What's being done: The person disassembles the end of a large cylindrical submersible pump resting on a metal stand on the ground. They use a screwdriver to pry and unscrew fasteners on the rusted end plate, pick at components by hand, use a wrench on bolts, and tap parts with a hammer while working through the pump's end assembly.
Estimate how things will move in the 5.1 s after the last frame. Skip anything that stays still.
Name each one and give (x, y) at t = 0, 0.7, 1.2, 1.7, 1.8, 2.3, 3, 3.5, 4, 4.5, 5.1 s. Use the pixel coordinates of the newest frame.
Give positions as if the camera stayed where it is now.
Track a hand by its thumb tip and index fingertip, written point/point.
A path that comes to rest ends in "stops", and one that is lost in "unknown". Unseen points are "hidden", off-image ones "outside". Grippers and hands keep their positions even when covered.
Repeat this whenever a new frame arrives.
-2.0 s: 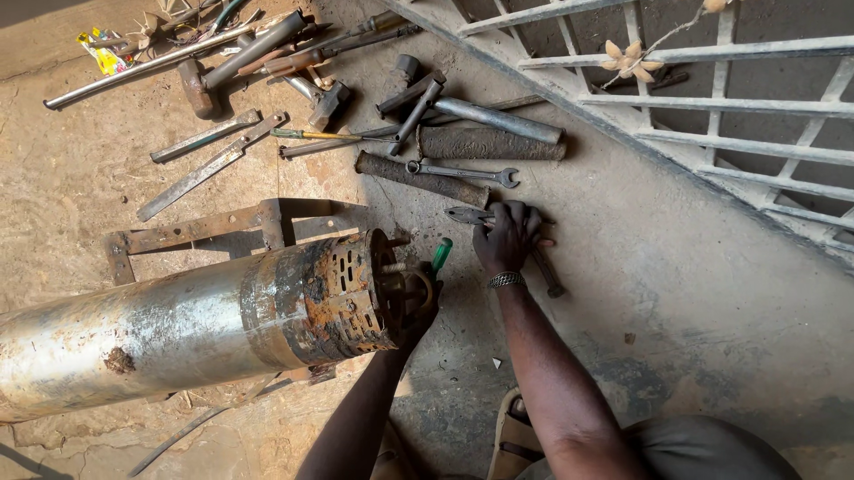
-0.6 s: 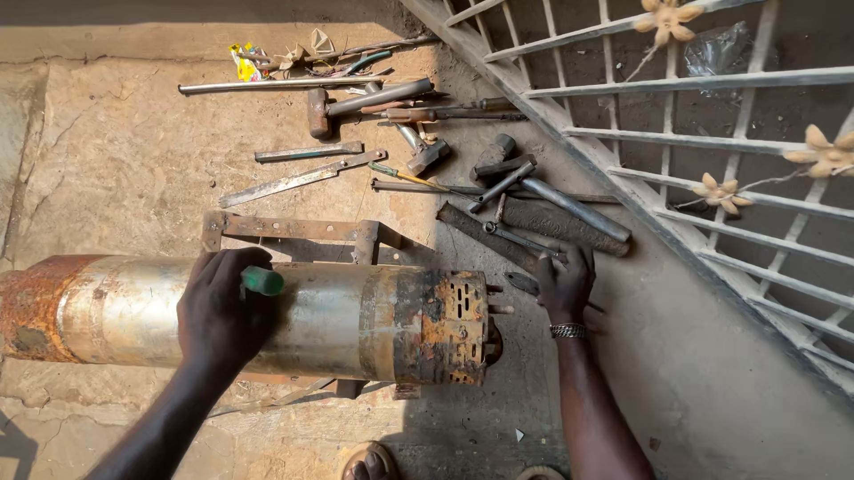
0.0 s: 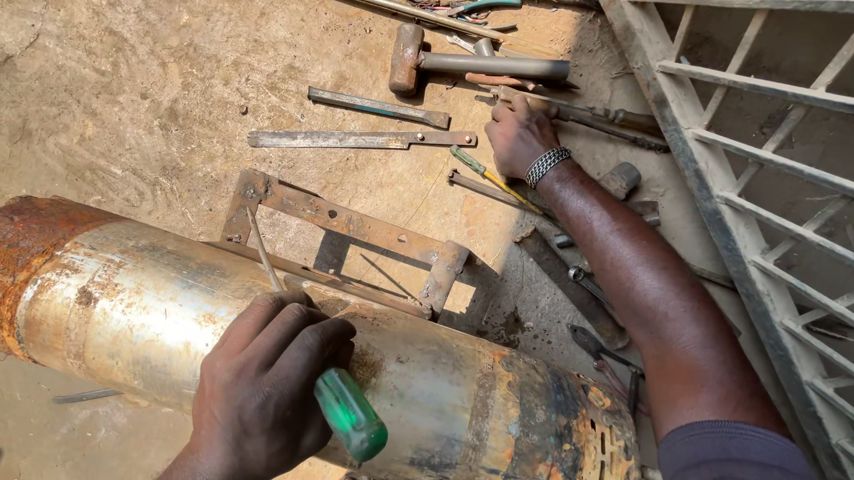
green-handled screwdriver: (310, 340) (262, 357) (261, 356) (330, 296) (337, 286) (365, 297) outside outside outside outside outside
pliers with worn red handles: (607, 357) (607, 357) (606, 355) (612, 364) (606, 363) outside outside outside outside outside outside
left hand: (341, 367)/(345, 333) (293, 370)/(298, 330) (319, 336)/(309, 322) (343, 293)/(335, 287) (344, 290)/(341, 277) (370, 279)/(408, 247) outside unknown
right hand: (495, 139)/(495, 137) (610, 196)/(608, 184) (615, 392)/(639, 378) (603, 371)/(612, 337) (600, 371)/(606, 342) outside/(730, 474) outside outside outside outside outside

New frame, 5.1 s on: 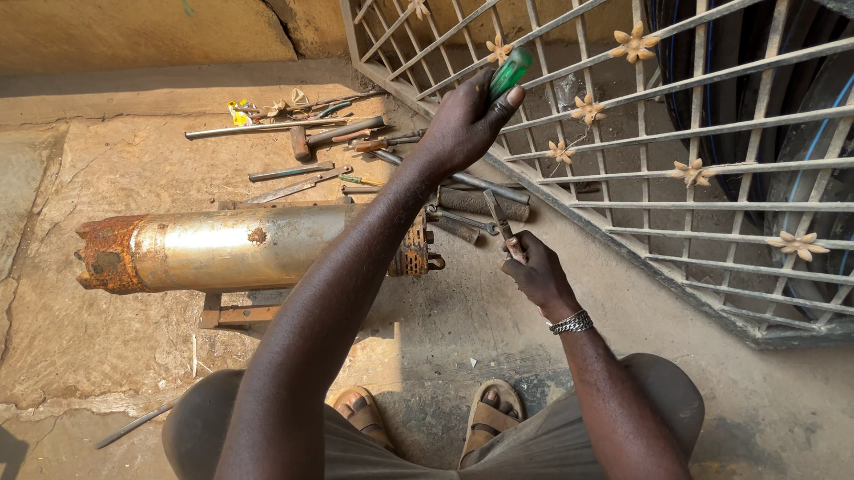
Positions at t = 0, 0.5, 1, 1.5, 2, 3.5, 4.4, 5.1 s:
green-handled screwdriver: (498, 87) (497, 103) (407, 142) (316, 259) (322, 259) (338, 269) hidden (333, 280)
pliers with worn red handles: (507, 233) (512, 235) (512, 233) (494, 240) (495, 241) (486, 244) outside (273, 276)
left hand: (521, 94)/(506, 99) (518, 113)/(502, 107) (438, 139)/(433, 157) (280, 246)/(292, 264) (294, 242)/(304, 263) (330, 258)/(337, 269) (352, 255)/(366, 225) (350, 260)/(343, 239)
right hand: (504, 263)/(507, 253) (506, 263)/(509, 253) (507, 262)/(510, 253) (491, 269)/(497, 258) (492, 270)/(497, 259) (482, 268)/(486, 244) (135, 369)/outside (359, 241)/(248, 284)

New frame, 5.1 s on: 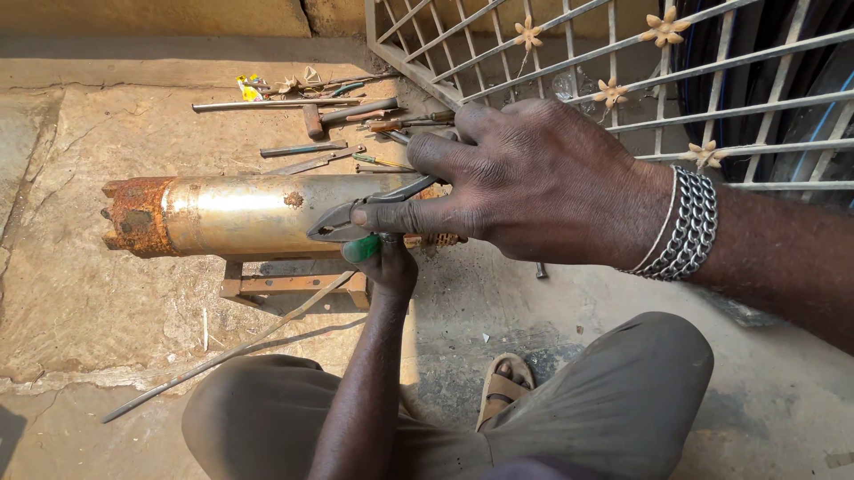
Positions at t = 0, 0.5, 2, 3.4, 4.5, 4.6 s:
green-handled screwdriver: (368, 247) (375, 249) (404, 270) (392, 212) (520, 114) (512, 116)
pliers with worn red handles: (374, 208) (373, 215) (388, 248) (513, 246) (487, 234) (487, 234)
left hand: (387, 227)/(378, 207) (395, 227)/(386, 207) (408, 221)/(429, 193) (400, 231)/(381, 201) (464, 190)/(468, 185) (462, 187)/(466, 182)
right hand: (454, 179)/(353, 214) (454, 191)/(349, 225) (438, 256)/(376, 241) (504, 256)/(510, 236) (554, 56)/(563, 27) (538, 51)/(540, 27)

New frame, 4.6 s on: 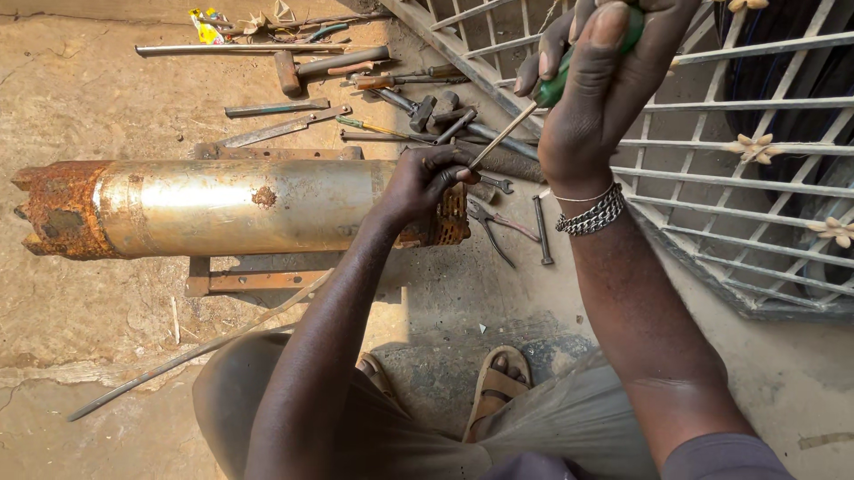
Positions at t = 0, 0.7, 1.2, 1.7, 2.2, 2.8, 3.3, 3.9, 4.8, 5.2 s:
green-handled screwdriver: (540, 101) (550, 105) (551, 113) (553, 121) (566, 135) (555, 147) (568, 136) (545, 113) (551, 121) (511, 111)
left hand: (466, 173)/(471, 167) (471, 177)/(477, 180) (474, 178)/(481, 178) (477, 181)/(483, 179) (476, 186)/(484, 183) (476, 190)/(480, 184) (474, 189)/(477, 180) (472, 191)/(472, 183) (478, 181)/(481, 166) (482, 158)/(495, 140)
right hand: (604, 30)/outside (584, 35)/outside (580, 55)/(586, 3) (584, 62)/(586, 24) (607, 97)/(591, 105) (632, 135)/(650, 133) (611, 155)/(578, 184) (645, 36)/(602, 91) (665, 102)/(597, 113) outside/(585, 59)

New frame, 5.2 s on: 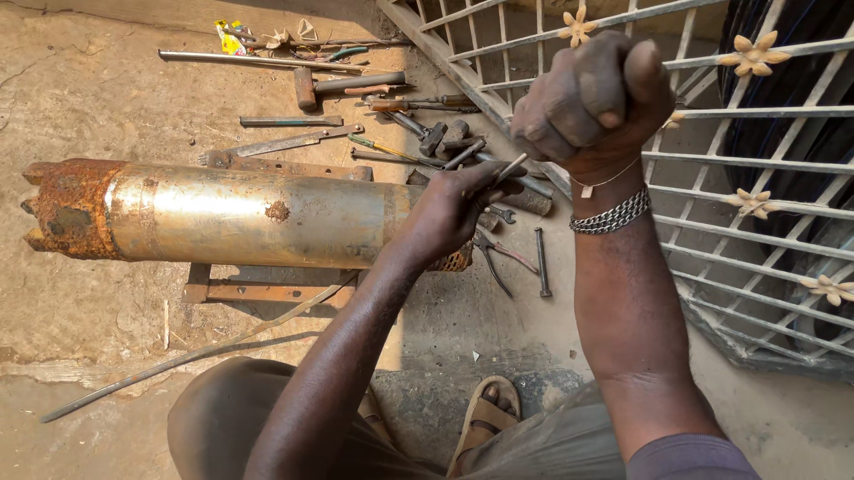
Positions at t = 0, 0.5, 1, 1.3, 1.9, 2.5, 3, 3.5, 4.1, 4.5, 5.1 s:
green-handled screwdriver: (528, 153) (528, 170) (523, 181) (510, 181) (506, 181) (513, 180) (501, 189) (515, 134) (534, 146) (553, 157) (540, 161)
left hand: (494, 193)/(508, 176) (498, 200)/(505, 187) (478, 200)/(478, 212) (474, 197)/(477, 209) (474, 195)/(477, 205) (475, 195)/(475, 206) (478, 199)/(479, 208) (490, 179)/(501, 179) (493, 186)/(495, 188) (509, 193)/(517, 190) (489, 203)/(483, 192)
right hand: (664, 45)/(606, 115) (630, 88)/(580, 136) (616, 109)/(593, 97) (588, 99)/(571, 92) (583, 90)/(571, 84) (587, 99)/(565, 95) (587, 86)/(557, 93) (555, 67)/(526, 71) (602, 87)/(573, 93) (765, 1)/(655, 111) (641, 100)/(610, 112)

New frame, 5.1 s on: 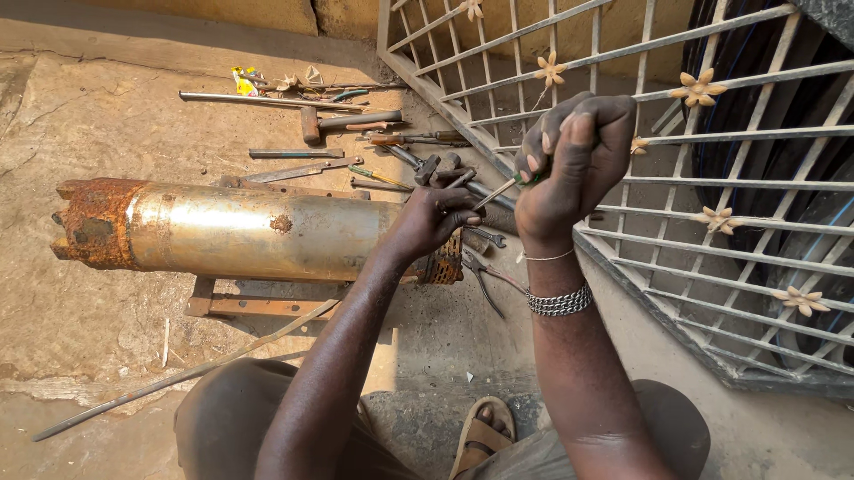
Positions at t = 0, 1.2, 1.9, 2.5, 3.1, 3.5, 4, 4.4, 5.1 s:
green-handled screwdriver: (518, 179) (522, 160) (528, 159) (537, 179) (546, 167) (518, 165) (513, 173) (500, 170) (512, 168)
left hand: (477, 222)/(471, 213) (485, 211)/(486, 210) (479, 215)/(473, 208) (482, 217)/(478, 223) (487, 224)/(486, 216) (475, 223)/(475, 217) (485, 223)/(497, 202) (482, 212)/(481, 198) (473, 227)/(462, 204)
right hand: (588, 117)/(569, 131) (592, 57)/(538, 87) (554, 104)/(575, 88) (560, 128)/(610, 107) (614, 103)/(593, 99) (621, 62)/(576, 106) (612, 81)/(519, 112) (523, 105)/(537, 97) (491, 165)/(485, 164)

